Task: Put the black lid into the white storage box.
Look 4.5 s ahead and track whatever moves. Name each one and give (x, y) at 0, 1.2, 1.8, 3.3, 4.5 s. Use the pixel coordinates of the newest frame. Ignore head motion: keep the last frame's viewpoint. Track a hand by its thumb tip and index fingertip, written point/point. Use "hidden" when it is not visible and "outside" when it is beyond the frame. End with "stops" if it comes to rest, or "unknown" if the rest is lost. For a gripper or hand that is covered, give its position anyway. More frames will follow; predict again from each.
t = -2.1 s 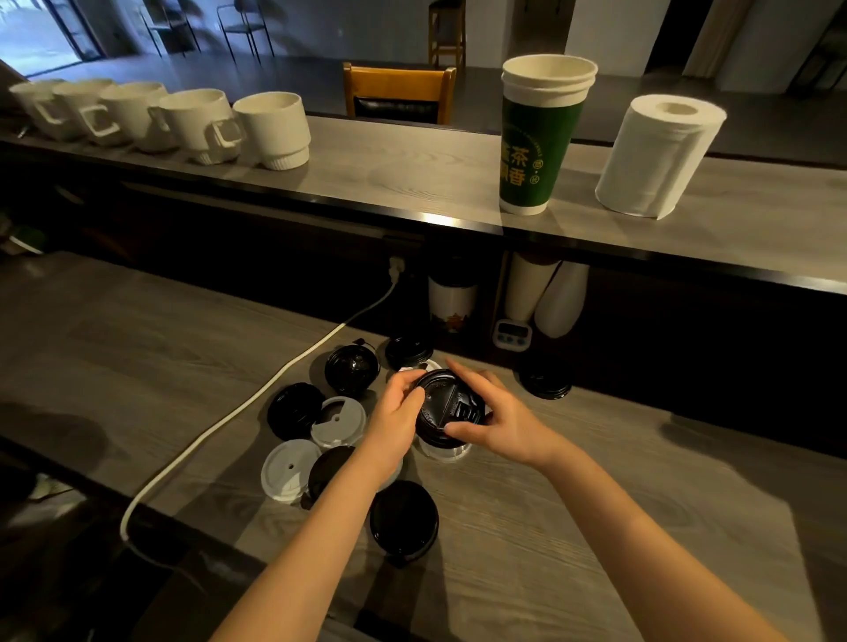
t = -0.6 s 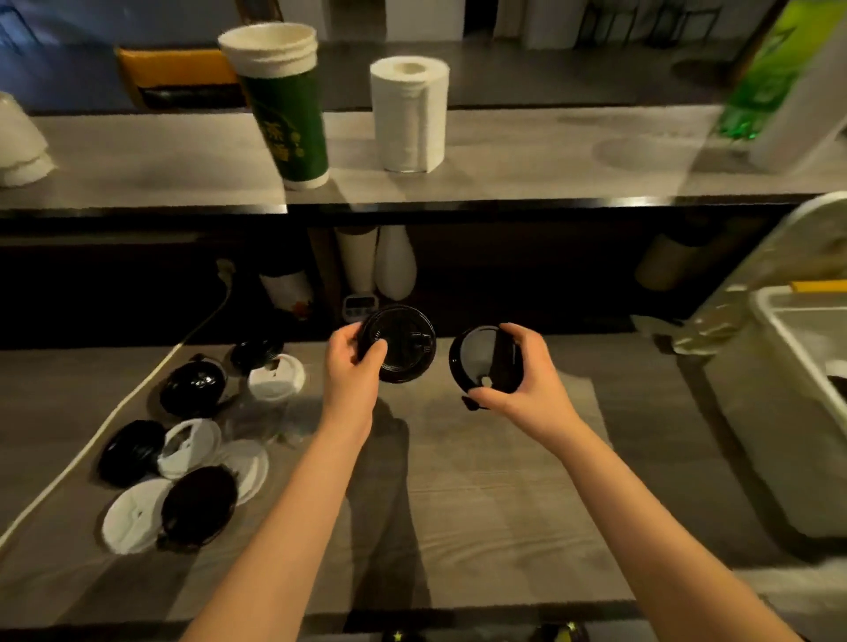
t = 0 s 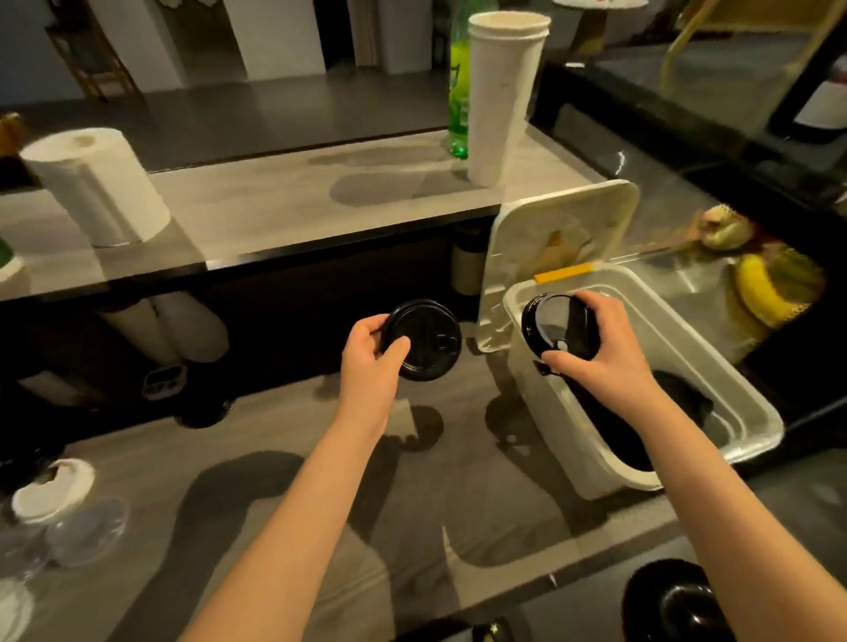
black cup lid: (421, 340) (583, 330) (643, 299) (616, 377) (570, 372)
flat black lid with stopper: (559, 328) (652, 391) stops
left hand: (406, 339)/(395, 314) (543, 333)/(524, 314) (612, 390)/(576, 355) (596, 376)/(591, 365) (259, 412)/(246, 383)
right hand: (539, 355)/(567, 295) (646, 404)/(669, 388) (626, 298)/(632, 276) (632, 375)/(622, 350) (318, 401)/(319, 369)

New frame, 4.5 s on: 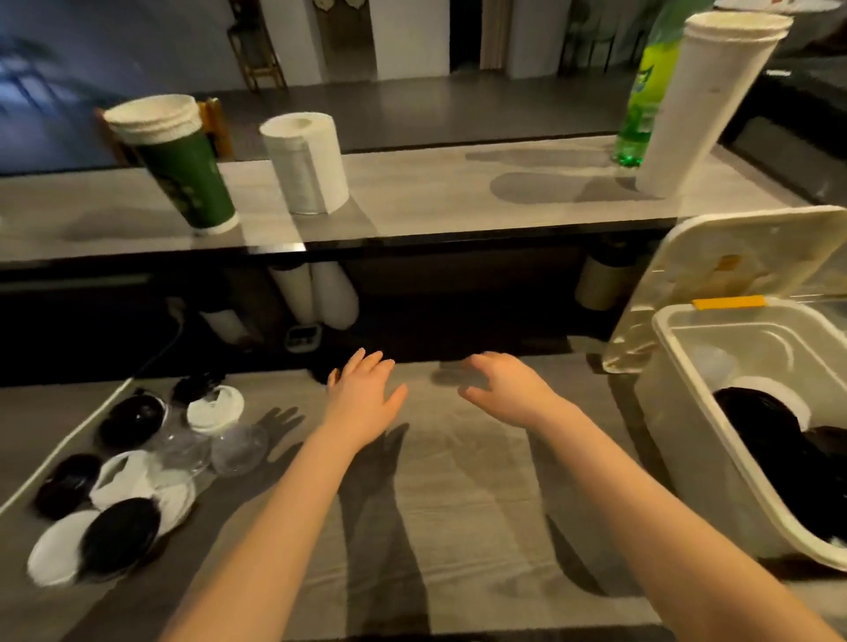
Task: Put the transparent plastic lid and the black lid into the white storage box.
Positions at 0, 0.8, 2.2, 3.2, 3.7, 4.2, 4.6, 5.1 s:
black cup lid: (332, 367) (332, 367) (289, 351) (215, 400) (163, 408) (232, 375) (390, 361) (590, 356)
black cup lid: (197, 385) (197, 385) (240, 365) (200, 401) hidden hidden hidden hidden
transparent plastic lid: (240, 449) (240, 449) (240, 449) (240, 449) (234, 452) (306, 382) (474, 368) (746, 340)
left hand: (403, 381)/(391, 353) (242, 435)/(225, 405) (263, 381)/(218, 334) (186, 404)/(183, 387) (144, 411)/(133, 399) (212, 373)/(202, 357) (375, 357)/(367, 335) (582, 350)/(578, 328)
right hand: (460, 383)/(460, 354) (320, 421)/(318, 373) (256, 368)/(289, 325) (222, 388)/(223, 364) (229, 472)/(231, 424) (289, 407)/(307, 356) (454, 388)/(486, 339) (713, 359)/(754, 308)

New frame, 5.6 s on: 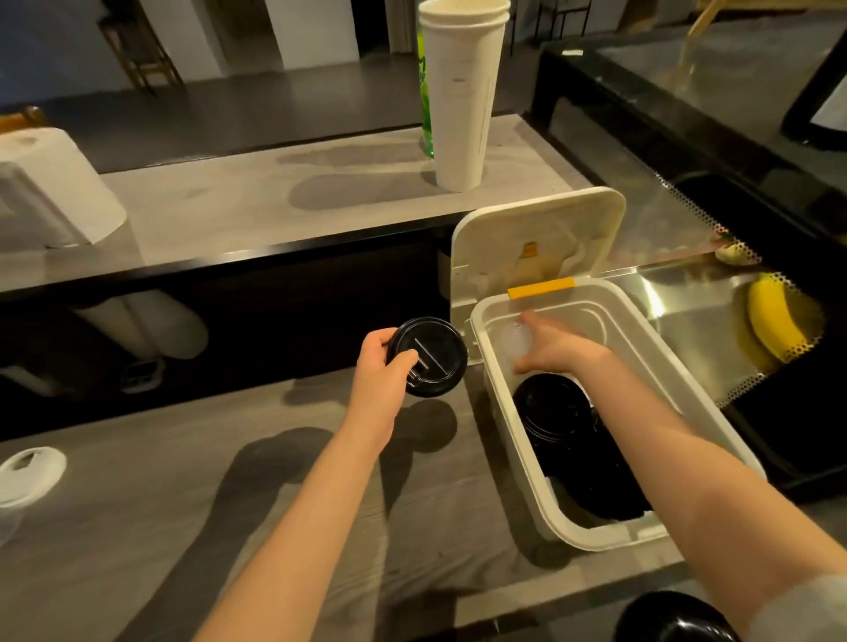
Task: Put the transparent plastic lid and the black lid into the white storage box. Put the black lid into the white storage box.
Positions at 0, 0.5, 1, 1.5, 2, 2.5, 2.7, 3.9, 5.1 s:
black cup lid: (427, 356) (525, 340) (636, 345) (552, 383) (549, 402) stops
left hand: (416, 352)/(408, 331) (513, 334)/(502, 310) (549, 387)/(536, 352) (544, 421)/(516, 361) (499, 394)/(479, 347) (244, 467)/(217, 423) (124, 513)/(97, 474) outside outside
right hand: (511, 373)/(519, 316) (547, 330)/(537, 307) (649, 327)/(654, 312) (560, 363)/(565, 358) (538, 356)/(544, 328) (288, 439)/(289, 384) (184, 483)/(189, 430) outside outside

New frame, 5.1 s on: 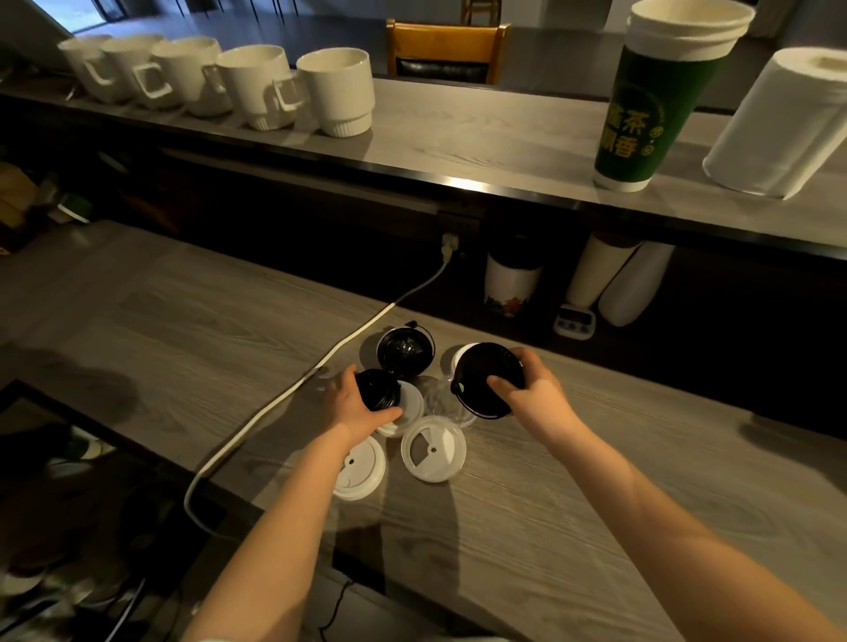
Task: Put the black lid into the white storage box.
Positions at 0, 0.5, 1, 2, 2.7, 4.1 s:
flat black lid with stopper: (487, 380) (576, 329) outside outside outside outside
ridged black cup lid: (376, 390) (482, 349) (739, 404) outside outside outside
left hand: (400, 412)/(354, 366) (513, 385)/(460, 300) (780, 461)/(720, 335) outside outside outside
right hand: (489, 376)/(499, 352) (582, 320)/(584, 306) outside outside outside outside

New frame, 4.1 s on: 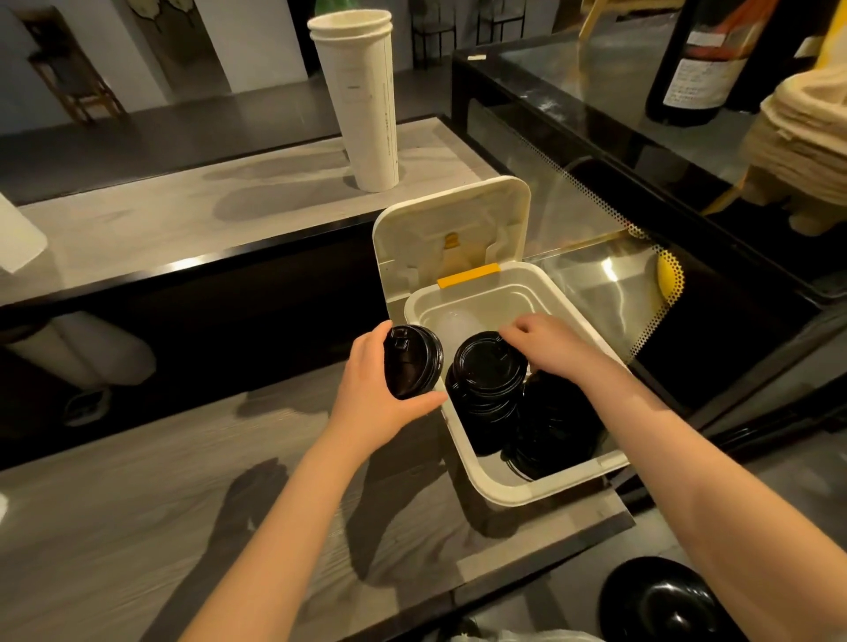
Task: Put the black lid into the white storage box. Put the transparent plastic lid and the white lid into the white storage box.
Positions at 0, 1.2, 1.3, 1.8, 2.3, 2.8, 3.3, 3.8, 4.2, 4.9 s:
ridged black cup lid: (410, 361) (479, 366) stops
transparent dome lid: outside outside outside outside outside outside outside outside outside (146, 417)
white cup lid: outside outside outside outside outside outside outside outside outside (46, 461)
left hand: (447, 391)/(392, 315) (479, 386)/(463, 316) (448, 367)/(429, 308) (188, 429)/(146, 391) outside outside outside outside outside (13, 448)/outside
right hand: (502, 328)/(520, 350) (526, 341)/(517, 321) (494, 333)/(486, 316) (257, 389)/(257, 355) (2, 507)/(18, 466) outside outside outside outside (106, 456)/(101, 388)

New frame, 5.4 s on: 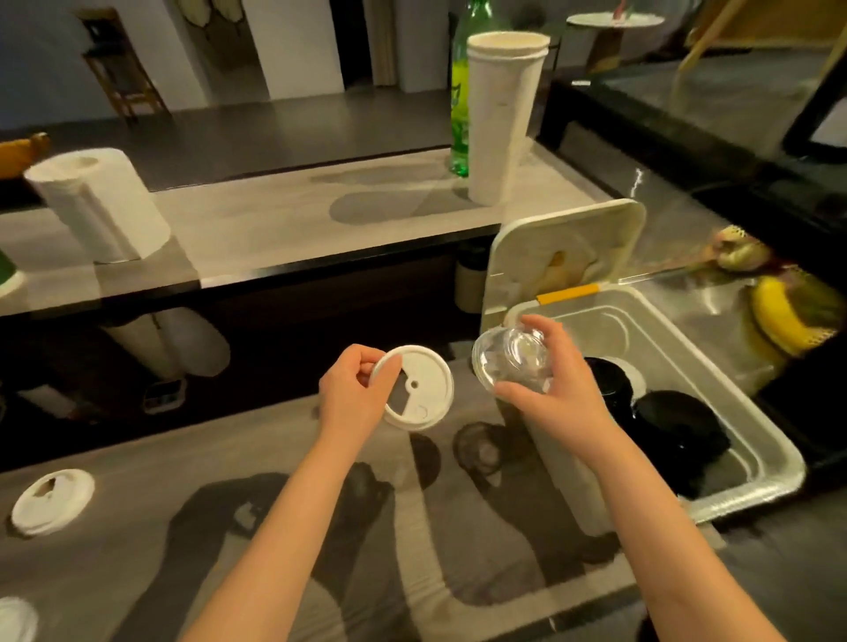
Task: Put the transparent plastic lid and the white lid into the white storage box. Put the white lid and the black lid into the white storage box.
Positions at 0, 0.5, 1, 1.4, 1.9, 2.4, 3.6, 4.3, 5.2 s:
transparent dome lid: (512, 360) (559, 332) (548, 340) (553, 345) (553, 345) (553, 345) (553, 345) hidden hidden
white cup lid: (413, 387) (490, 349) (488, 345) (498, 346) (628, 308) (633, 359) (635, 377) hidden hidden
white cup lid: (13, 621) (13, 621) (13, 621) (13, 621) (13, 621) (13, 621) (13, 621) (13, 621) outside
left hand: (394, 358)/(390, 364) (458, 326)/(453, 331) (454, 323)/(448, 329) (465, 324)/(458, 329) (587, 320)/(572, 310) (599, 380)/(587, 360) (330, 394)/(297, 359) outside outside
right hand: (494, 381)/(514, 316) (557, 345)/(560, 304) (548, 364)/(541, 305) (543, 364)/(546, 314) (631, 308)/(628, 286) (634, 336)/(603, 333) (404, 364)/(395, 325) (66, 543)/(78, 502) outside

